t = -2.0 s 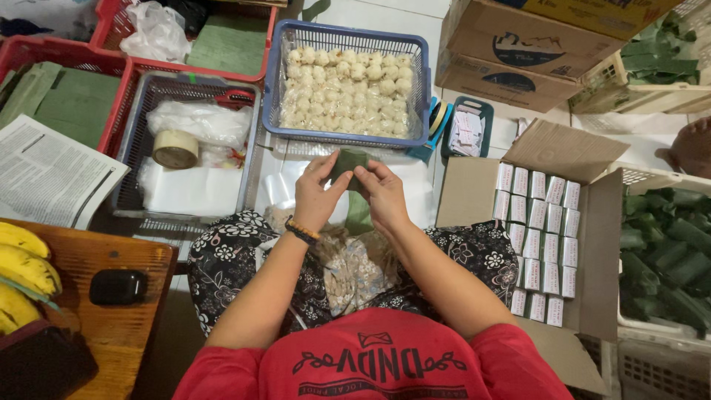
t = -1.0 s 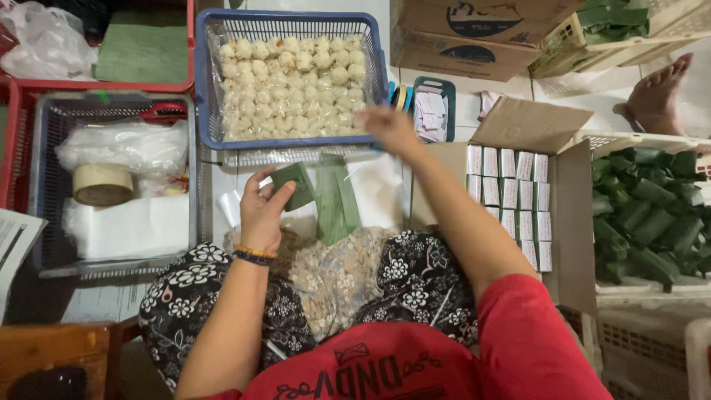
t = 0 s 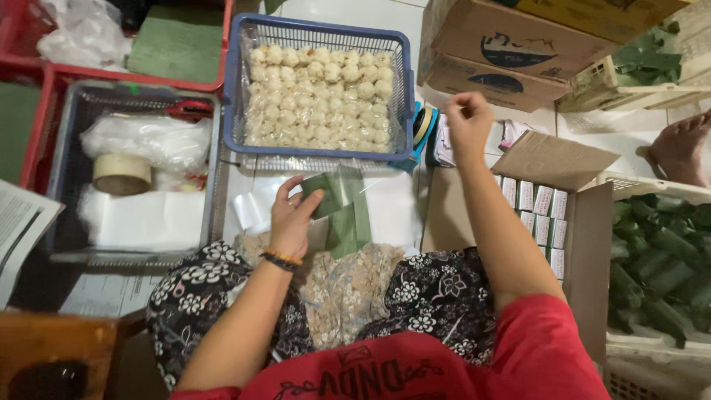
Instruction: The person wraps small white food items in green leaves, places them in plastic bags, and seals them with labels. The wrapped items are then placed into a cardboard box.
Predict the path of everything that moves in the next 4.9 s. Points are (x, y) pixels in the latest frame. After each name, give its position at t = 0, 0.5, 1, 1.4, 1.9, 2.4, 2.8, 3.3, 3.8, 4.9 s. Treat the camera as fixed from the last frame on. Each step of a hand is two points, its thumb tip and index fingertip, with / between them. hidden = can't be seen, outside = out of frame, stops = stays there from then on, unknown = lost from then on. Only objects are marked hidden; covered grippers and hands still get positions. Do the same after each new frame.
green leaf-wrapped packet: (323, 193) (324, 221) (325, 226) (326, 229) (328, 231) (332, 242) (336, 233) (338, 234) (337, 244) (328, 228)
small white printed label: hidden (326, 224) (340, 221) (335, 234) (330, 232) (336, 240) hidden hidden hidden hidden
left hand: (317, 194)/(303, 177) (321, 223)/(302, 199) (323, 235)/(301, 208) (325, 238)/(299, 209) (330, 239)/(311, 208) (318, 242)/(333, 212) (329, 245)/(323, 213) (337, 249)/(330, 211) (332, 232)/(332, 224) (327, 222)/(322, 214)
right hand: (449, 101)/(450, 102) (336, 237)/(340, 230) (351, 232)/(356, 227) (351, 239)/(352, 222) (343, 244)/(345, 230) (327, 268)/(342, 247) (351, 249)/(351, 226) (357, 246)/(360, 230) (350, 256)/(345, 247) (406, 139)/(401, 143)

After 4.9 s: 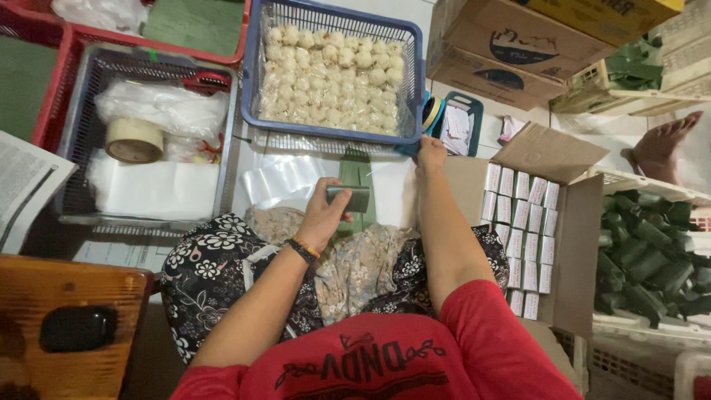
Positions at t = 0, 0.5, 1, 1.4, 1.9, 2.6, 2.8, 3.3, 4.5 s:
green leaf-wrapped packet: (348, 198) (346, 200) (346, 195) (357, 206) (361, 216) (406, 264) (411, 277) (580, 264) hidden
small white printed label: hidden hidden hidden hidden hidden (410, 264) (411, 277) (585, 267) hidden
left hand: (348, 191)/(342, 185) (346, 194)/(341, 188) (349, 193)/(339, 185) (360, 214)/(347, 196) (360, 213)/(354, 200) (393, 284)/(418, 233) (395, 294)/(423, 245) (423, 297)/(446, 243) (402, 282)/(414, 249)
right hand: (422, 119)/(417, 123) (409, 140)/(407, 146) (392, 170)/(388, 167) (369, 207)/(366, 210) (372, 235)/(385, 203) (408, 281)/(424, 266) (409, 298)/(426, 287) (568, 281)/(581, 291) (522, 268)/(523, 267)

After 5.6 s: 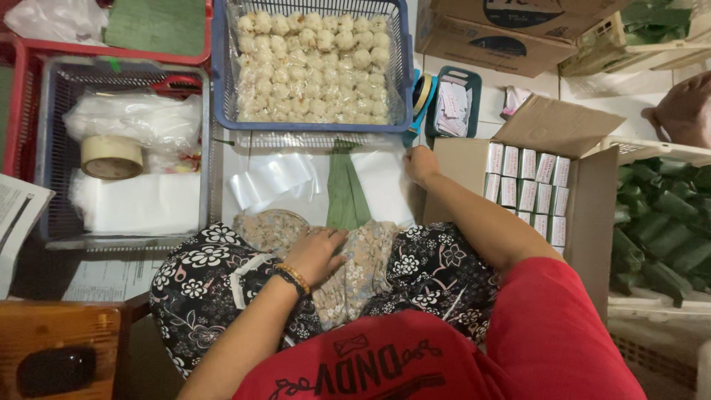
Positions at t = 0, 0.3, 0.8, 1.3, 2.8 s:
clear plastic sheet: (384, 183) (388, 167) outside (360, 48) (319, 206)
small white food ball: hidden hidden hidden (354, 37) (316, 212)
left hand: (342, 259)/(345, 232) (347, 248)/(347, 217) (338, 237)/(339, 210) (333, 236)/(336, 208) (304, 209)/(315, 192)
right hand: (403, 155)/(403, 155) (405, 139)/(408, 143) (415, 10)/outside (341, 56)/(337, 50) (339, 289)/(329, 238)

